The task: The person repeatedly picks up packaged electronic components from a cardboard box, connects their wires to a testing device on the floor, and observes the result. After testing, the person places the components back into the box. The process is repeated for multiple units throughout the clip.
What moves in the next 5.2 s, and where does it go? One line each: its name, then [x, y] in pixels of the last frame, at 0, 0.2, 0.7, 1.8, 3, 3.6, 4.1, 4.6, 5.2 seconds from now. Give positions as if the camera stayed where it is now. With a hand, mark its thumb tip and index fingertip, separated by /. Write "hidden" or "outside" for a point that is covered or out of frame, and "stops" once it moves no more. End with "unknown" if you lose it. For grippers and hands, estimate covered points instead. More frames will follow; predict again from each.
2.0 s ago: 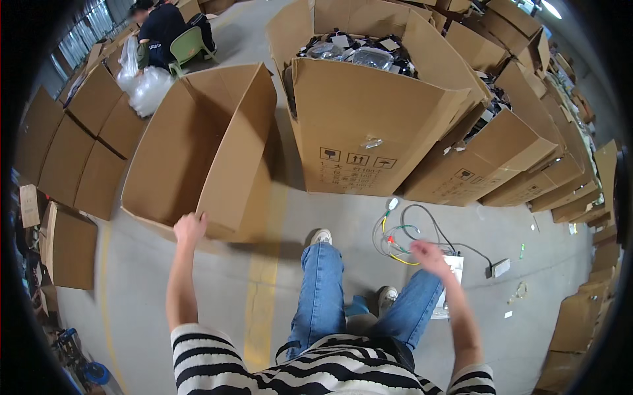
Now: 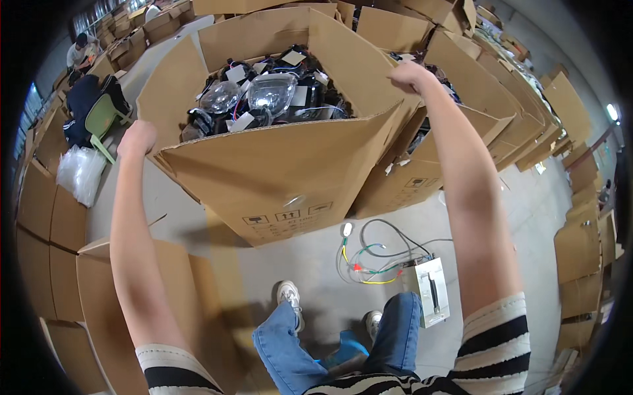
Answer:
large cardboard box of headlamps: [282, 133] [278, 127] [279, 144] [275, 152] [293, 280] [294, 261] [309, 260] stops
white tester unit with handle: [429, 291] [429, 291] [429, 291] [429, 291] [429, 291] [426, 289] [426, 301] [433, 333] [433, 333]
left hand: [147, 127]/[143, 130] [145, 129]/[140, 133] [141, 168]/[133, 177] [171, 289]/[171, 293] [237, 388]/[242, 386] [213, 394]/outside outside outside outside
right hand: [399, 82]/[398, 83] [395, 86]/[395, 86] [405, 115]/[410, 115] [432, 215]/[438, 218] [427, 331]/[426, 325] [427, 291]/[429, 291] [427, 302]/[425, 310] [394, 307]/[393, 301] [364, 300]/[364, 300]

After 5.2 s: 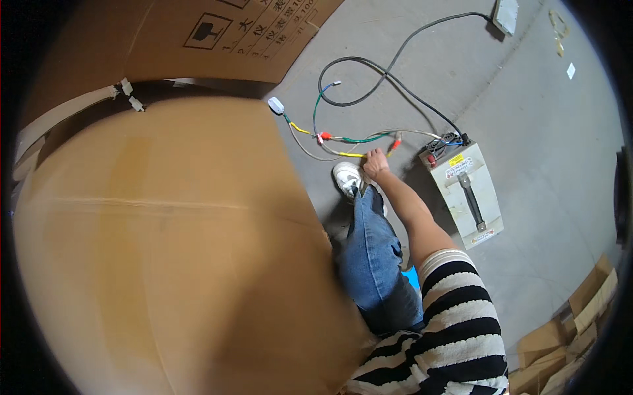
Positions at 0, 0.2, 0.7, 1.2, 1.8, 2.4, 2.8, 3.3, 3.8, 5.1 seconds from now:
multicolored test lead with white plugs: [331, 138] [338, 153] [455, 325] outside outside outside outside outside outside [293, 388]
black headlamp with clear lens: hidden hidden hidden [273, 336] [273, 336] [273, 336] [281, 322] [269, 332] [267, 344] [268, 341]
left hand: [258, 354]/[263, 354] [261, 355]/[266, 355] [310, 384]/[316, 382] [403, 394]/[420, 390] [330, 393]/[337, 387] [330, 387]/[326, 382] [310, 352]/[308, 345] [293, 358]/[298, 354] [297, 372]/[307, 368] [301, 376]/[297, 375]
right hand: [365, 169]/[369, 166] [360, 176]/[361, 177] [422, 331]/[423, 326] [424, 377]/[421, 372] outside [312, 394]/[308, 393] [320, 391]/[317, 389] [334, 388]/[333, 386] [327, 389]/[328, 388] [315, 378]/[317, 378]

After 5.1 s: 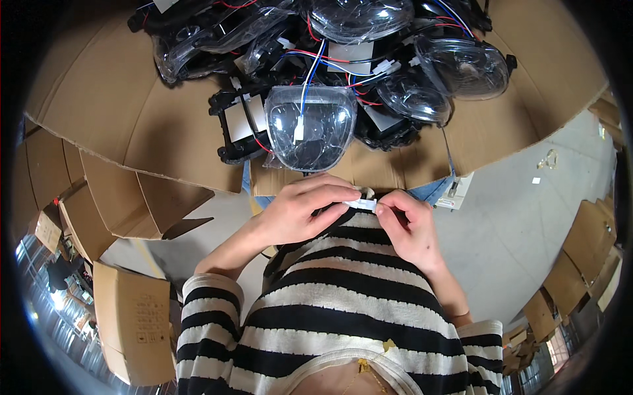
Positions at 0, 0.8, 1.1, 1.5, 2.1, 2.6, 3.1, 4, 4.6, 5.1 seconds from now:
multicolored test lead with white plugs: [373, 205] [370, 204] [363, 214] [366, 217] [392, 231] [405, 217] [379, 222] [367, 213] [405, 208] [398, 205]
black headlamp with clear lens: [311, 127] [311, 125] [308, 127] [311, 125] [321, 121] [316, 124] [317, 137] [313, 137] [313, 141] [103, 243]
black headlamp with clear lens: [242, 122] [242, 122] [242, 122] [242, 122] [242, 122] [242, 122] [254, 130] [247, 120] stops
left hand: [342, 207]/[355, 195] [348, 206]/[359, 193] [341, 219]/[356, 202] [344, 221]/[349, 207] [367, 234]/[379, 221] [336, 212]/[343, 197] [261, 94]/[247, 97] [325, 209]/[338, 198] [299, 214]/[305, 197] unknown
right hand: [379, 208]/[382, 210] [373, 208]/[376, 209] [370, 220]/[373, 219] [376, 220]/[378, 220] [398, 234]/[400, 234] [413, 222]/[413, 221] [386, 224]/[387, 223] [375, 216]/[376, 218] [410, 212]/[411, 213] [402, 207]/[404, 210]

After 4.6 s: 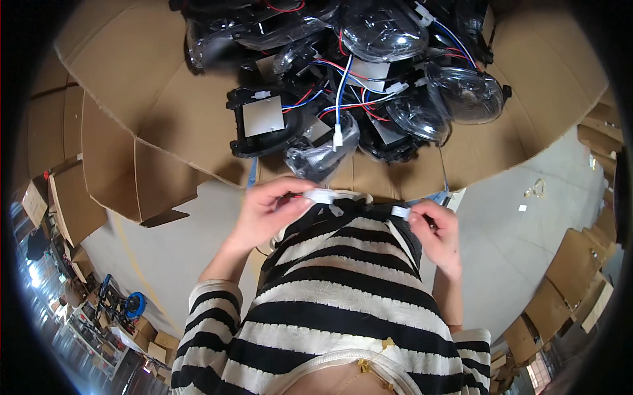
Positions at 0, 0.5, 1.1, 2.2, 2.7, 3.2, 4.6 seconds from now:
empty open cardboard box: [136, 173] [136, 173] [133, 143] [162, 195] stops
multicolored test lead with white plugs: [405, 213] [397, 212] [381, 204] [374, 214] [390, 214] [330, 233] [311, 219]
black headlamp with clear lens: [322, 147] [103, 208] hidden hidden hidden hidden hidden
black headlamp with clear lens: [264, 118] [264, 118] [264, 118] [259, 117] [336, 136] [298, 178] [293, 169]
right hand: [409, 217]/[409, 218] [401, 214]/[402, 217] [387, 207]/[386, 208] [380, 220]/[380, 218] [397, 220]/[397, 218] [338, 236]/[339, 234] [319, 221]/[320, 219]

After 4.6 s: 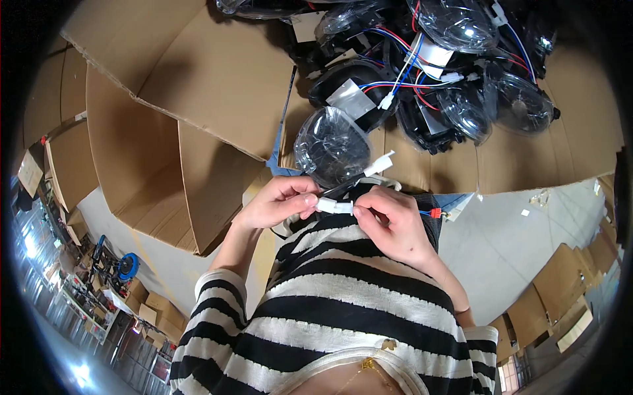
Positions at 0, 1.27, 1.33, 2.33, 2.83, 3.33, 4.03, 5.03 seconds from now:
multicolored test lead with white plugs: [349, 208] [389, 227] [390, 223] [416, 217] [394, 223] [391, 218] [366, 230] [344, 212]
black headlamp with clear lens: [332, 147] [340, 150] [341, 150] [139, 202] hidden hidden hidden hidden
black headlamp with clear lens: [352, 96] [352, 96] [352, 96] [352, 96] [352, 96] [359, 97] [323, 131] [337, 122]
left hand: [315, 200]/[318, 206] [333, 227]/[344, 218] [330, 228]/[343, 220] [35, 276]/[44, 280] [173, 141]/[177, 140] [373, 99]/[370, 89] [294, 221]/[304, 207] [313, 201]/[329, 183]
right hand: [358, 212]/[359, 210] [398, 229]/[400, 226] [399, 227]/[402, 225] [425, 221]/[427, 221] [402, 226]/[405, 223] [400, 224]/[403, 219] [375, 231]/[376, 228] [354, 216]/[356, 216]

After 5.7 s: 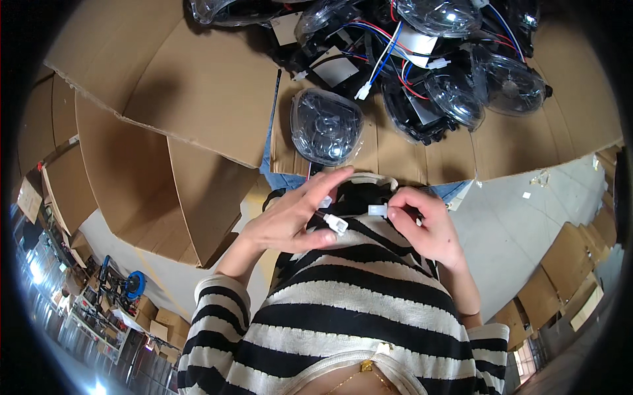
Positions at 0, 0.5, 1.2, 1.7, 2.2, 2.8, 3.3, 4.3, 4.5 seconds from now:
multicolored test lead with white plugs: [382, 210] [376, 222] [369, 211] [382, 217] [395, 221] [387, 214] [394, 216] [435, 234] [447, 226]
black headlamp with clear lens: [326, 126] [336, 121] [341, 119] [347, 119] [132, 205] hidden hidden hidden hidden
black headlamp with clear lens: [323, 22] [323, 22] [323, 22] [323, 22] [323, 22] [323, 22] [326, 20] [358, 131] [382, 133]
left hand: [342, 238]/[350, 168] [335, 229]/[352, 227] [330, 230]/[310, 243] [324, 239]/[316, 241] [59, 233]/[63, 221] [231, 147]/[233, 153] [375, 45]/[374, 36] [432, 186]/[443, 172] [422, 194]/[436, 179]
right hand: [390, 212]/[391, 212] [387, 226]/[389, 221] [381, 213]/[385, 211] [393, 221]/[395, 219] [404, 227]/[407, 228] [397, 222]/[399, 220] [403, 224]/[404, 223] [443, 239]/[443, 242] [450, 233]/[454, 233]

